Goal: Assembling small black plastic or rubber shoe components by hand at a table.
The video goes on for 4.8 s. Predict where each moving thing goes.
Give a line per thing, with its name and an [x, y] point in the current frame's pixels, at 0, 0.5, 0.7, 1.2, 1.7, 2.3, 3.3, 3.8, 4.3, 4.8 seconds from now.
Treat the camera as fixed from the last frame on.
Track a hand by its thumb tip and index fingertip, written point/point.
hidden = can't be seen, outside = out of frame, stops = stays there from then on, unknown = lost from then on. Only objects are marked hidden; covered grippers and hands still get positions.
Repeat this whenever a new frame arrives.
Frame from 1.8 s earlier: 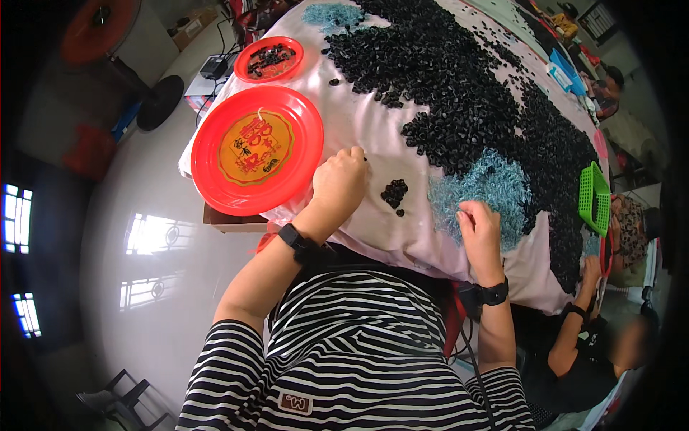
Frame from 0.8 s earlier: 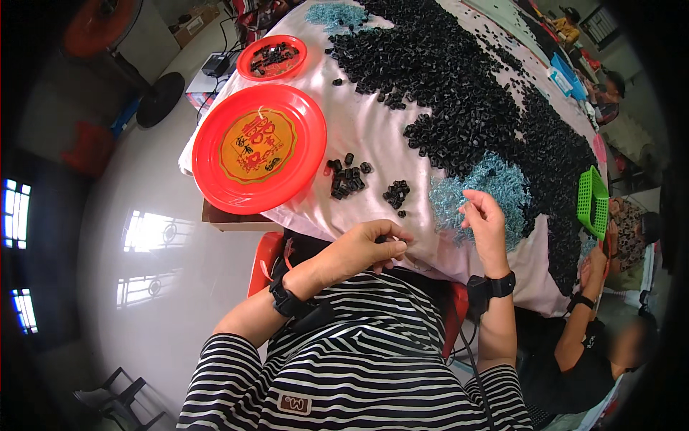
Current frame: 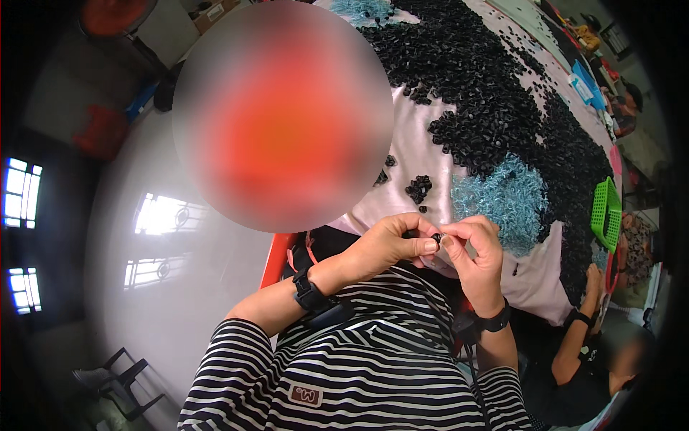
black plastic shell piece: [436, 238] [437, 241] [446, 272] [442, 250] [439, 242] [441, 238] [440, 241] [440, 241] hidden hidden
small black insert: [423, 209] [423, 209] [424, 209] [445, 211] [449, 227] [463, 231] [444, 239] [443, 238] hidden hidden
left hand: [434, 243]/[437, 238] [435, 247]/[437, 243] [441, 279]/[448, 274] [437, 256]/[443, 253] [439, 247]/[445, 234] [438, 244]/[445, 233] [437, 250]/[433, 244] [435, 249]/[434, 245] [438, 244]/[439, 249] [440, 241]/[438, 252]
right hand: [445, 238]/[448, 229] [450, 223]/[449, 212] [436, 213]/[435, 209] [448, 219]/[448, 212] [456, 231]/[456, 221] [464, 236]/[467, 223] [448, 242]/[448, 230] [446, 253]/[448, 232] [435, 260]/[442, 235] [428, 258]/[443, 239]

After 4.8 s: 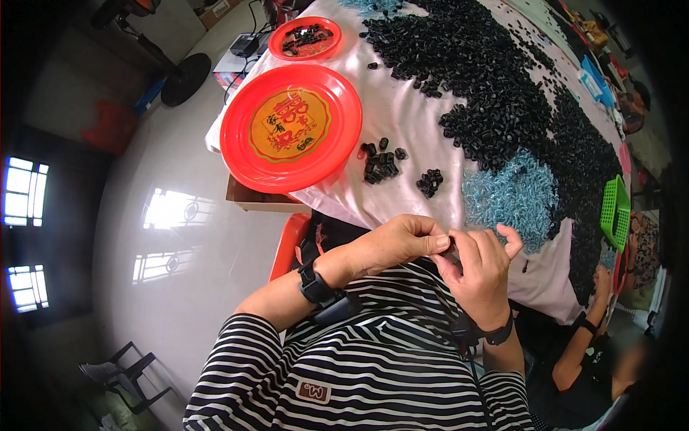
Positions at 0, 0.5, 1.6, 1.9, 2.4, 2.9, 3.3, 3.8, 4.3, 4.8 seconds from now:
left hand: [451, 236]/[449, 247] [449, 238]/[439, 260] [451, 236]/[452, 257] [449, 238]/[449, 260] [453, 234]/[444, 258] [448, 247]/[447, 255] [449, 247]/[446, 258] [450, 248]/[447, 254] [451, 239]/[454, 248] [449, 240]/[450, 249]
right hand: [439, 253]/[455, 234] [436, 259]/[450, 244] [438, 255]/[453, 237] [438, 258]/[451, 246] [454, 244]/[452, 241] [458, 245]/[459, 240] [461, 244]/[459, 232] [462, 245]/[458, 232] [450, 252]/[461, 224] [442, 251]/[455, 226]

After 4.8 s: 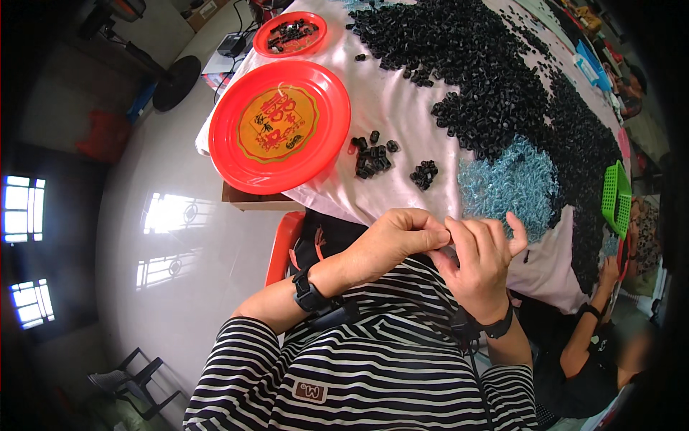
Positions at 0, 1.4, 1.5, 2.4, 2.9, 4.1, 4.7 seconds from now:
black plastic shell piece: hidden [441, 174] [428, 170] [320, 144] [301, 99] stops
black plastic shell piece: hidden hidden hidden [312, 137] [313, 82] stops
left hand: [445, 234]/[447, 243] [435, 177]/[444, 183] [436, 182]/[443, 189] [336, 153]/[328, 142] [381, 157]/[388, 138] [441, 212]/[443, 199] [439, 217]/[439, 206]
right hand: [438, 245]/[451, 219] [495, 188]/[502, 160] [492, 192]/[498, 166] [517, 194]/[518, 188] [516, 198]/[511, 188] [458, 203]/[455, 190] [451, 206]/[451, 197]

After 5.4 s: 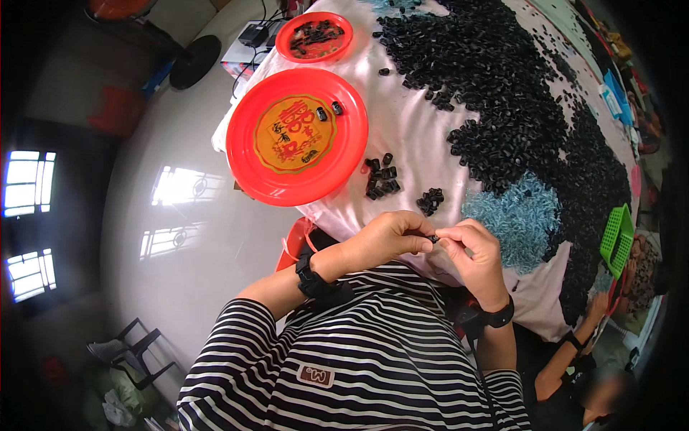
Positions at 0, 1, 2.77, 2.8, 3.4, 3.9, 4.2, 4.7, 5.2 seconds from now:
black plastic shell piece: [434, 239] [430, 237] [418, 253] [418, 253] [442, 225] [444, 227] [446, 226] [447, 229] [442, 232]
left hand: [428, 247]/[432, 237] [428, 246]/[433, 236] [415, 261]/[419, 253] [414, 262]/[419, 253] [441, 234]/[444, 228] [444, 235]/[444, 227] [445, 235]/[443, 226] [443, 231]/[442, 234] [440, 231]/[441, 237]
right hand: [444, 241]/[445, 233] [442, 241]/[442, 225] [423, 210]/[430, 205] [425, 210]/[431, 205] [454, 222]/[454, 213] [453, 223]/[454, 216] [454, 224]/[455, 215] [443, 243]/[454, 220] [438, 247]/[447, 229]

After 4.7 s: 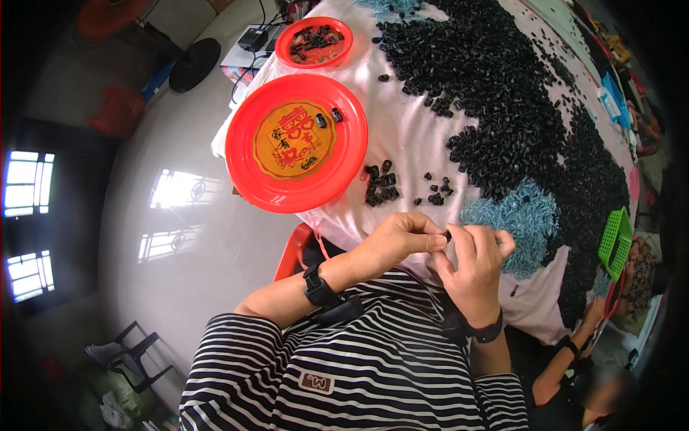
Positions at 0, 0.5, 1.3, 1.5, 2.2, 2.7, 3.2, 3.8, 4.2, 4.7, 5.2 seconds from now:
black plastic shell piece: [446, 236] [440, 239] [433, 242] [432, 241] hidden hidden hidden hidden hidden hidden hidden
black plastic shell piece: hidden hidden hidden hidden hidden hidden hidden [445, 235] [445, 236] [444, 237] [437, 264]
left hand: [442, 238]/[440, 241] [439, 239]/[440, 244] [431, 244]/[434, 250] [429, 239]/[434, 242] [409, 181]/[397, 168] [393, 174]/[377, 169] [423, 194]/[412, 190] [439, 233]/[446, 235] [440, 235]/[444, 238] [441, 233]/[442, 237] [433, 256]/[438, 260]
right hand: [442, 250]/[453, 227] [437, 254]/[446, 236] [439, 252]/[447, 235] [489, 229]/[503, 219] [505, 227]/[507, 225] [510, 228]/[511, 224] [507, 230]/[509, 224] [457, 238]/[456, 230] [452, 239]/[455, 234] [454, 242]/[456, 237] [451, 230]/[450, 218]

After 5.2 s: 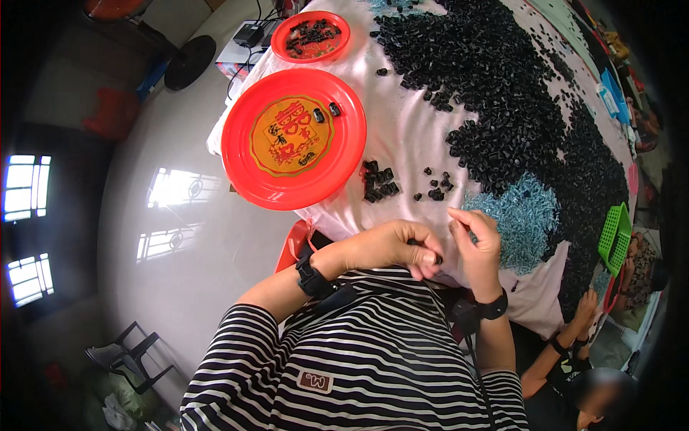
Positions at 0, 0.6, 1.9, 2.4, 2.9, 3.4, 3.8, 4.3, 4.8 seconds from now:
black plastic shell piece: [438, 260] [429, 264] [439, 229] [440, 233] [440, 235] [440, 238] [440, 241] [444, 243] [448, 246]
small black insert: [418, 196] [421, 197] [443, 224] [443, 228] hidden hidden hidden hidden hidden
left hand: [434, 252]/[439, 256] [425, 266]/[431, 270] [435, 228]/[432, 234] [436, 230]/[436, 236] [440, 234]/[438, 243] [436, 240]/[426, 258] [438, 233]/[433, 252] [440, 240]/[429, 258] [443, 243]/[436, 255]
right hand: [451, 225]/[451, 213] [425, 201]/[426, 197] [447, 227]/[446, 220] [433, 245]/[447, 224] [433, 253]/[443, 231] [425, 255]/[436, 253] [434, 249]/[444, 235] [431, 255]/[440, 245] [438, 256]/[450, 236]

